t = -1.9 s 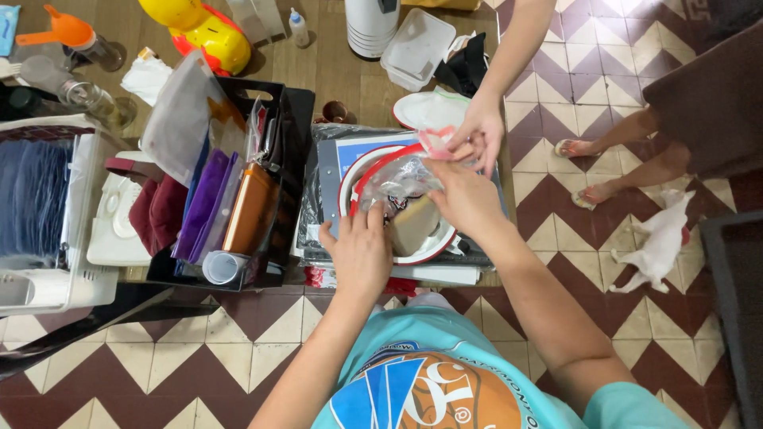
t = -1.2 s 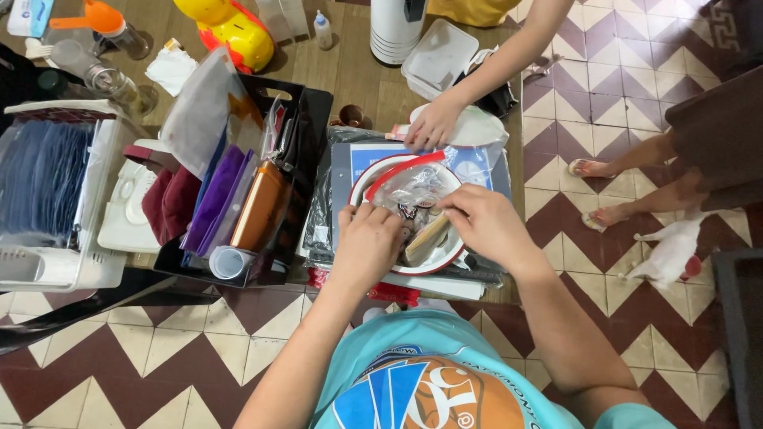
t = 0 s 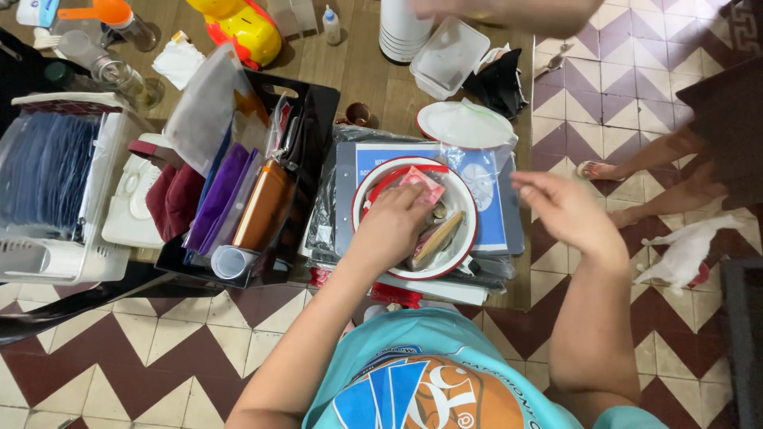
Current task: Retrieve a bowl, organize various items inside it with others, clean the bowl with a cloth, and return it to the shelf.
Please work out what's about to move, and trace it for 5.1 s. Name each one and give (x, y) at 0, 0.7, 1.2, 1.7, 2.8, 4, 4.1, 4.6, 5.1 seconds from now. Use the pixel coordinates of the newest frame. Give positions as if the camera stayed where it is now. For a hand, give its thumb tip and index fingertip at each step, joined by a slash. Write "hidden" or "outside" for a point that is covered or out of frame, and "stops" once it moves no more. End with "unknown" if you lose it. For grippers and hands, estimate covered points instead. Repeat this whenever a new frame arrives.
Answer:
clear zip bag with green seal: (477, 167) (480, 161) (517, 123) (450, 169) (432, 206) (413, 194) (418, 200) (424, 210) (420, 198)
flat tan pouch: (438, 238) (438, 238) (438, 238) (438, 238) (438, 238) (438, 238) (438, 238) (427, 252) (418, 266)
small pink packet: (423, 185) (419, 190) (416, 201) hidden hidden (461, 241) (459, 249) (447, 255) (438, 260)
left hand: (416, 219)/(426, 201) (424, 225)/(430, 209) (430, 202)/(427, 165) (418, 187)/(432, 157) (382, 210)/(393, 161) (392, 208)/(385, 205) (402, 212)/(394, 207) (392, 233)/(397, 207) (404, 224)/(414, 205)
right hand: (519, 195)/(510, 178) (483, 160)/(490, 150) (535, 152)/(521, 134) (503, 171)/(492, 145) (470, 178)/(464, 166) (476, 241)/(468, 233) (469, 252)/(462, 245) (441, 262)/(440, 246) (438, 230)/(428, 223)

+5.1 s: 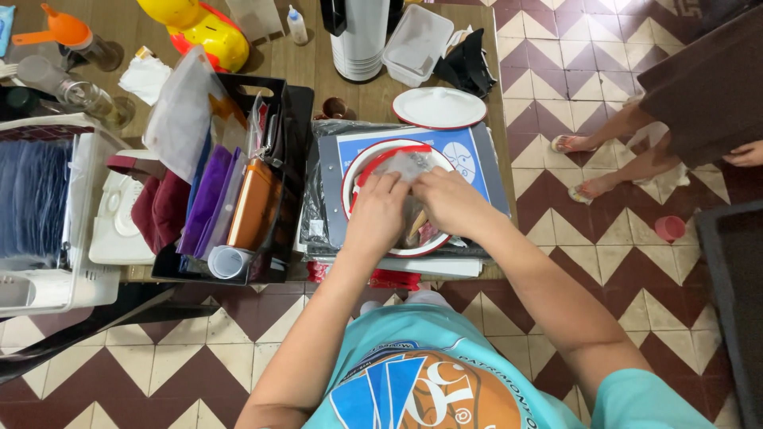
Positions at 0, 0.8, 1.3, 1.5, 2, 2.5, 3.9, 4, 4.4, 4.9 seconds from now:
white enamel lid with knob: (439, 107) (439, 107) (439, 107) (439, 107) (439, 107) (439, 107) (431, 104) (432, 105) (446, 104) (409, 186)
clear zip bag with green seal: (405, 176) (409, 184) (410, 194) (407, 193) (397, 183) (397, 183) (397, 183) (397, 183) (397, 183) hidden
left hand: (393, 201)/(401, 181) (392, 205)/(404, 190) (383, 204)/(385, 195) (381, 207)/(391, 189) (354, 189)/(340, 161) (358, 184)/(339, 158) (428, 213)/(432, 193) (425, 207)/(421, 189) (413, 220)/(380, 199) (349, 238)/(349, 226)
right hand: (427, 203)/(416, 198) (415, 182)/(413, 155) (430, 174)/(422, 157) (440, 195)/(445, 158) (381, 238)/(391, 207) (410, 226)/(437, 187) (421, 93)/(431, 83) (423, 90)/(433, 84) (445, 88)/(449, 85) (405, 185)/(408, 171)

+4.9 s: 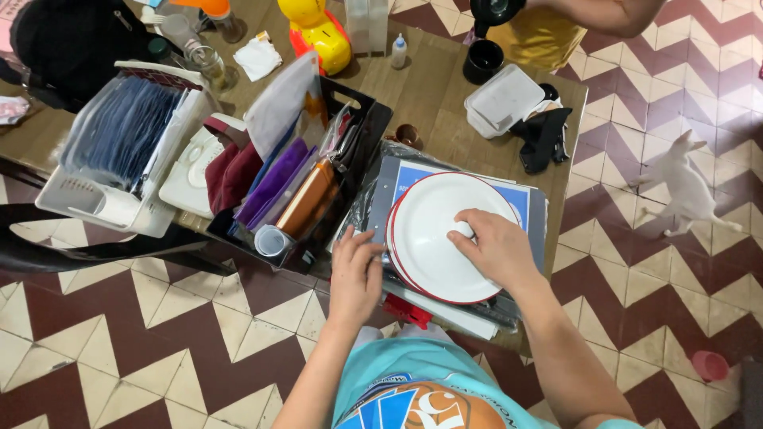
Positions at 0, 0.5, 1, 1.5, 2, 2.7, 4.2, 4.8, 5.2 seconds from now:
white enamel pot with red rim: (445, 242) (441, 245) (439, 245) (429, 250) (429, 258) (297, 378) outside outside outside
white enamel lid with knob: (455, 237) (447, 242) (449, 239) (440, 242) (439, 251) (271, 406) outside outside outside
left hand: (382, 265)/(386, 253) (401, 258)/(381, 224) (396, 241)/(387, 217) (406, 207)/(402, 204) (395, 232)/(387, 233) outside outside outside outside
right hand: (451, 236)/(459, 223) (436, 240)/(446, 226) (491, 246)/(518, 214) (480, 267)/(479, 256) (481, 268)/(480, 251) (333, 379)/(328, 350) outside outside outside

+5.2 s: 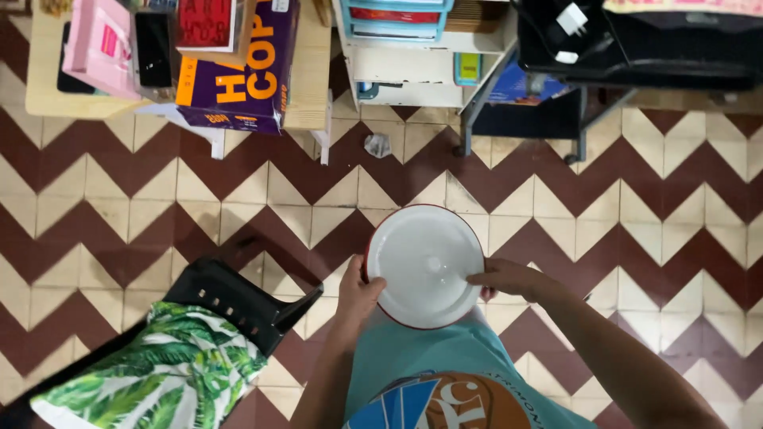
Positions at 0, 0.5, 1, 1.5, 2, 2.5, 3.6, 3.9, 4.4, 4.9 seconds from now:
white enamel pot with red rim: (424, 268) (436, 200) (441, 178) (378, 198) (358, 192) (354, 166) outside outside outside outside
white enamel lid with knob: (427, 266) (437, 196) (442, 173) (377, 195) (360, 188) (354, 161) outside outside outside outside
left hand: (383, 279)/(377, 261) (403, 222)/(391, 207) (404, 200)/(391, 187) (335, 216)/(331, 198) (316, 206)/(313, 192) (305, 179)/(302, 166) (156, 29)/(148, 24) (165, 27)/(157, 22) (202, 41)/(167, 12) (367, 181)/(364, 171)
right hand: (468, 277)/(467, 276) (482, 200)/(478, 197) (485, 178)/(485, 174) (424, 205)/(429, 201) (407, 199)/(415, 200) (407, 158)/(418, 168) outside outside (299, 14)/outside (385, 152)/(386, 152)

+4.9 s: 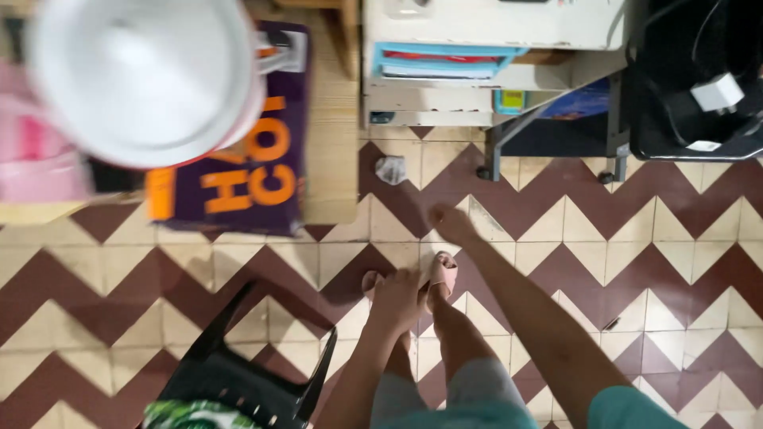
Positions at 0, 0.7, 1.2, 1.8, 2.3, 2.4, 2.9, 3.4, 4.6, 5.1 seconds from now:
white enamel pot with red rim: (149, 66) (149, 66) (149, 66) (149, 66) (169, 56) (158, 45) (151, 60) (137, 50) (177, 60) (155, 51)
white enamel lid with knob: (141, 57) (141, 57) (141, 57) (141, 57) (157, 45) (148, 32) (137, 48) (126, 42) (167, 49) (145, 41)
crumpled grey-white cloth: (390, 169) (390, 169) (405, 186) (452, 219) (145, 92) (133, 78) (200, 40) outside (96, 102) (215, 64)
left hand: (426, 289)/(418, 270) (418, 267)/(415, 261) (420, 250)/(420, 249) (461, 242)/(449, 223) (202, 137)/(152, 125) (177, 126)/(133, 121) (160, 142)/(124, 126) (157, 137)/(118, 128) (174, 154)/(167, 127) (160, 146)/(109, 118)
right hand: (430, 218)/(429, 215) (396, 205)/(392, 200) (412, 200)/(411, 197) (471, 245)/(458, 230) (216, 157)/(188, 118) (201, 161)/(179, 123) (237, 43)/(232, 46) outside (154, 155)/(145, 142) (247, 118)/(247, 103)

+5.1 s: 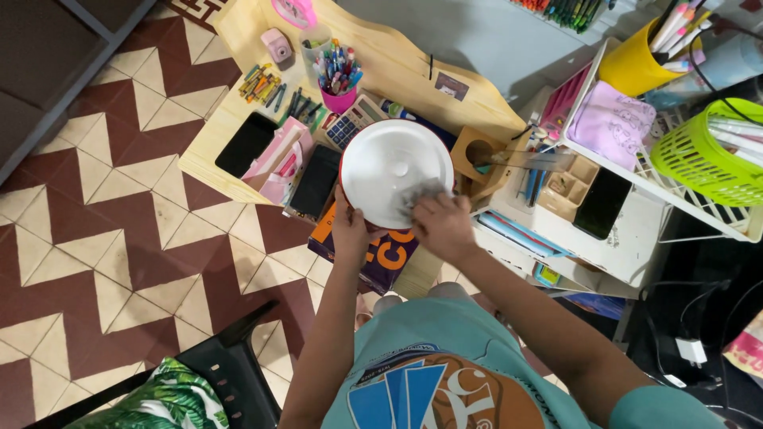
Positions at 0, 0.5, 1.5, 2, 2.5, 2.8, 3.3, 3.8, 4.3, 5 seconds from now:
crumpled grey-white cloth: (421, 197) (429, 135) (366, 186) (473, 188) (459, 184) (452, 207) (459, 203) (467, 211) (446, 195) (369, 139)
left hand: (359, 210)/(341, 183) (359, 210)/(339, 182) (358, 214)/(343, 189) (359, 212)/(339, 188) (366, 206)/(338, 182) (372, 199)/(346, 175) (379, 200)/(352, 176) (366, 200)/(357, 180) stops
right hand: (413, 222)/(417, 215) (429, 151)/(432, 143) (369, 225)/(364, 210) (475, 204)/(477, 192) (451, 201)/(457, 184) (451, 216)/(457, 207) (435, 207)/(445, 192) (466, 228)/(466, 217) (436, 217)/(429, 207) (383, 165)/(364, 163)

